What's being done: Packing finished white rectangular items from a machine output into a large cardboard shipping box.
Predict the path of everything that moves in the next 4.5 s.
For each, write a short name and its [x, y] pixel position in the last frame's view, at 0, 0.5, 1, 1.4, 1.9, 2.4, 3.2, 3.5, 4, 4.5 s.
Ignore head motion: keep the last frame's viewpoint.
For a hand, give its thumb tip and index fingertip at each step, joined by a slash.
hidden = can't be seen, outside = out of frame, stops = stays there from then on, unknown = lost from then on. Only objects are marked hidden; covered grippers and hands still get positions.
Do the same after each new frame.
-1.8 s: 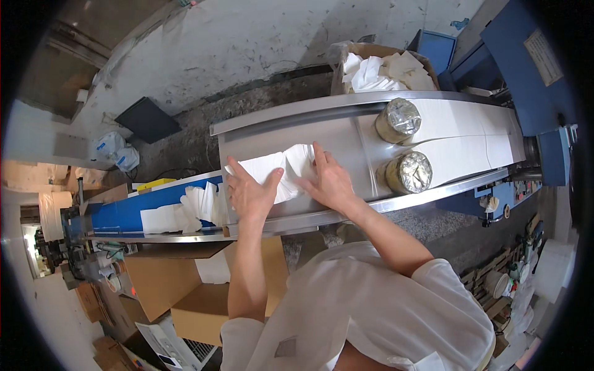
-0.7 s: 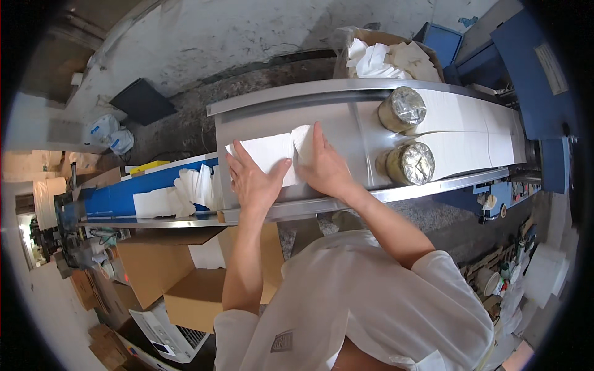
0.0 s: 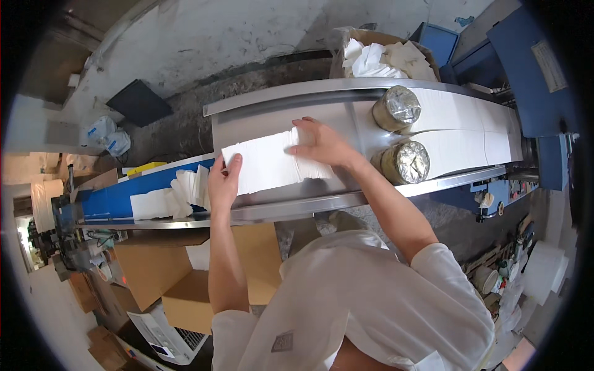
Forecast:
short stack of white paper napkins: [269, 161] [281, 175] [286, 172] [275, 123] [279, 122] [277, 122] [275, 123] [276, 120] [272, 113] [247, 135]
left hand: [235, 154]/[224, 149] [265, 169]/[254, 156] [278, 204]/[247, 164] [264, 148]/[231, 122] [265, 156]/[229, 121] [260, 156]/[231, 117] [237, 125]/[214, 114] [264, 119]/[249, 115] [268, 130]/[250, 114] [249, 158]/[216, 147]
right hand: [291, 154]/[297, 120] [302, 175]/[315, 138] [321, 200]/[326, 154] [302, 145]/[323, 99] [310, 157]/[335, 109] [309, 146]/[333, 95] [312, 123]/[331, 108] [291, 125]/[311, 106] [286, 136]/[312, 94] [276, 159]/[292, 102]

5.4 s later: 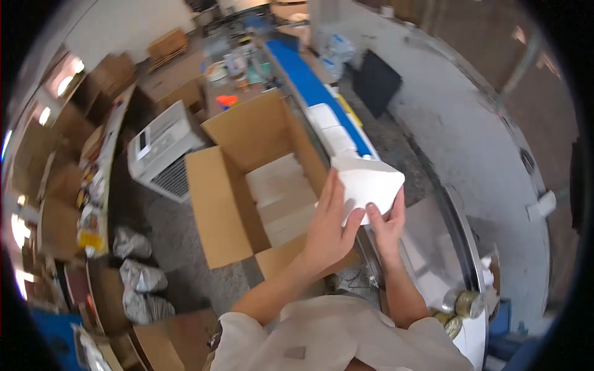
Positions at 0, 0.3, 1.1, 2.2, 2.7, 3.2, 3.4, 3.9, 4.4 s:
short stack of white paper napkins: [368, 187] [309, 206] [303, 201] [310, 186] [335, 177] [366, 126] [360, 119] [282, 134] [164, 246]
left hand: [355, 212]/[337, 181] [299, 217]/[293, 198] [294, 203]/[305, 200] [295, 181]/[307, 181] [324, 166]/[325, 172] [360, 121]/[344, 109] [355, 117]/[340, 100] [267, 144]/[260, 137] [157, 259]/[148, 244]
right hand: [368, 204]/[392, 178] [316, 222]/[319, 202] [319, 214]/[320, 201] [330, 187]/[335, 179] [354, 186]/[353, 178] [378, 136]/[378, 131] [372, 134]/[366, 131] [299, 144]/[293, 138] [181, 245]/[179, 236]

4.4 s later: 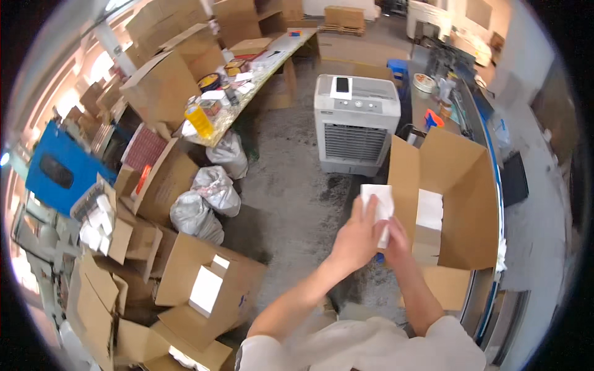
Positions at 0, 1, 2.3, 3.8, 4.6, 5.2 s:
short stack of white paper napkins: [378, 211] [397, 177] [509, 170] [481, 171] [493, 169] [493, 169]
left hand: [382, 224]/[374, 200] [398, 151]/[405, 135] [509, 137]/[514, 141] [486, 142]/[484, 137] [458, 261]/[456, 267] outside
right hand: [389, 221]/[382, 210] [404, 176]/[403, 175] [513, 147]/[516, 161] [489, 176]/[499, 187] [320, 280]/[320, 288] [311, 360]/[303, 362]

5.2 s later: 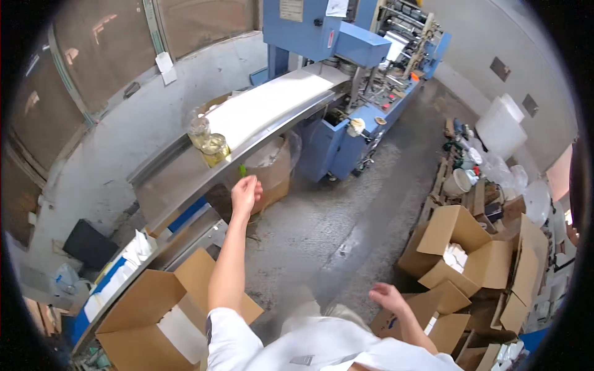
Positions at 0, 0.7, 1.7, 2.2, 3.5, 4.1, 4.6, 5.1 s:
long stack of white paper napkins: [255, 121] [255, 121] [253, 116] [243, 126] [233, 121] [144, 249] [131, 347] [170, 338]
tape-wrapped yellowish cylindrical weight: [214, 149] [214, 149] [214, 149] [196, 158] [174, 178] stops
left hand: [254, 176]/[257, 178] [220, 160]/[218, 166] [232, 148]/[213, 161] [225, 158]/[208, 169] [224, 139]/[194, 154] [171, 264]/[152, 298] [156, 358]/outside [186, 344]/[197, 359]
right hand: [370, 294]/[374, 285] [305, 165]/[302, 161] [286, 128]/[287, 121] [276, 134]/[275, 133] [254, 128]/[261, 103] [177, 210]/[158, 153] [130, 325]/[112, 310] [166, 324]/[156, 315]

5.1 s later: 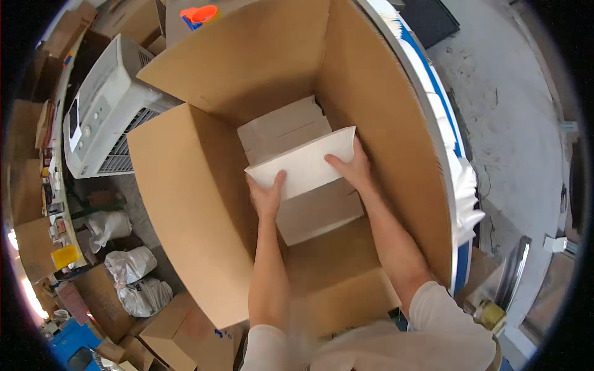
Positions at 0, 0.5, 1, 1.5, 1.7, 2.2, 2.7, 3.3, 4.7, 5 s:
long stack of white paper napkins: [303, 165] [284, 120] [280, 119] [283, 118] [281, 117] [286, 119] [281, 121] stops
long stack of white paper napkins: outside outside outside outside outside outside outside outside [447, 367] [446, 362]
left hand: [283, 173]/[250, 168] [271, 126]/[244, 129] [270, 126]/[240, 131] [259, 132]/[242, 131] [258, 136]/[244, 136] [247, 144]/[253, 142] [254, 172]/[254, 170] [456, 358]/[455, 349] [455, 365]/[452, 358] [451, 368]/[452, 360]
right hand: [328, 156]/[346, 135] [303, 112]/[322, 96] [296, 117]/[322, 100] [310, 119]/[323, 103] [310, 123]/[323, 107] [323, 113]/[324, 117] [304, 172]/[302, 172] outside/[431, 353] outside outside

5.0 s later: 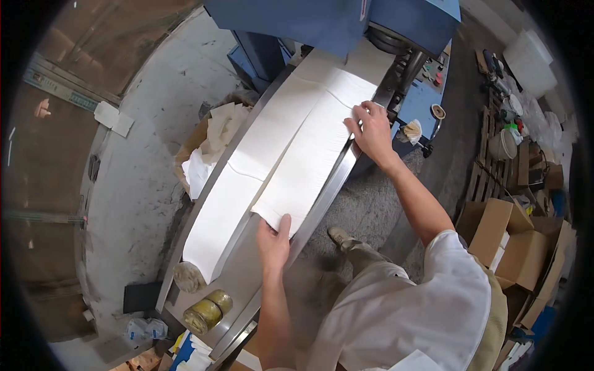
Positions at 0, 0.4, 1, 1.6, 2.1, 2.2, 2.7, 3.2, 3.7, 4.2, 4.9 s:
long stack of white paper napkins: [306, 164] [306, 164] [282, 196] [272, 214] [267, 221] [249, 238] outside outside [258, 369] [260, 362] [260, 360]
left hand: [286, 215]/[281, 211] [290, 219]/[280, 212] [274, 244]/[262, 238] [265, 234]/[243, 238] [268, 241]/[241, 246] [263, 254]/[232, 263] outside outside [268, 368]/[280, 370] [271, 360]/[282, 366] [274, 361]/[283, 368]
right hand: [349, 121]/[356, 110] [348, 125]/[355, 118] [323, 164]/[327, 130] [296, 184]/[315, 151] [299, 196]/[303, 148] [294, 210]/[291, 157] [223, 354]/[181, 319] outside [253, 359]/[241, 351] [254, 353]/[243, 347] [254, 347]/[241, 344]

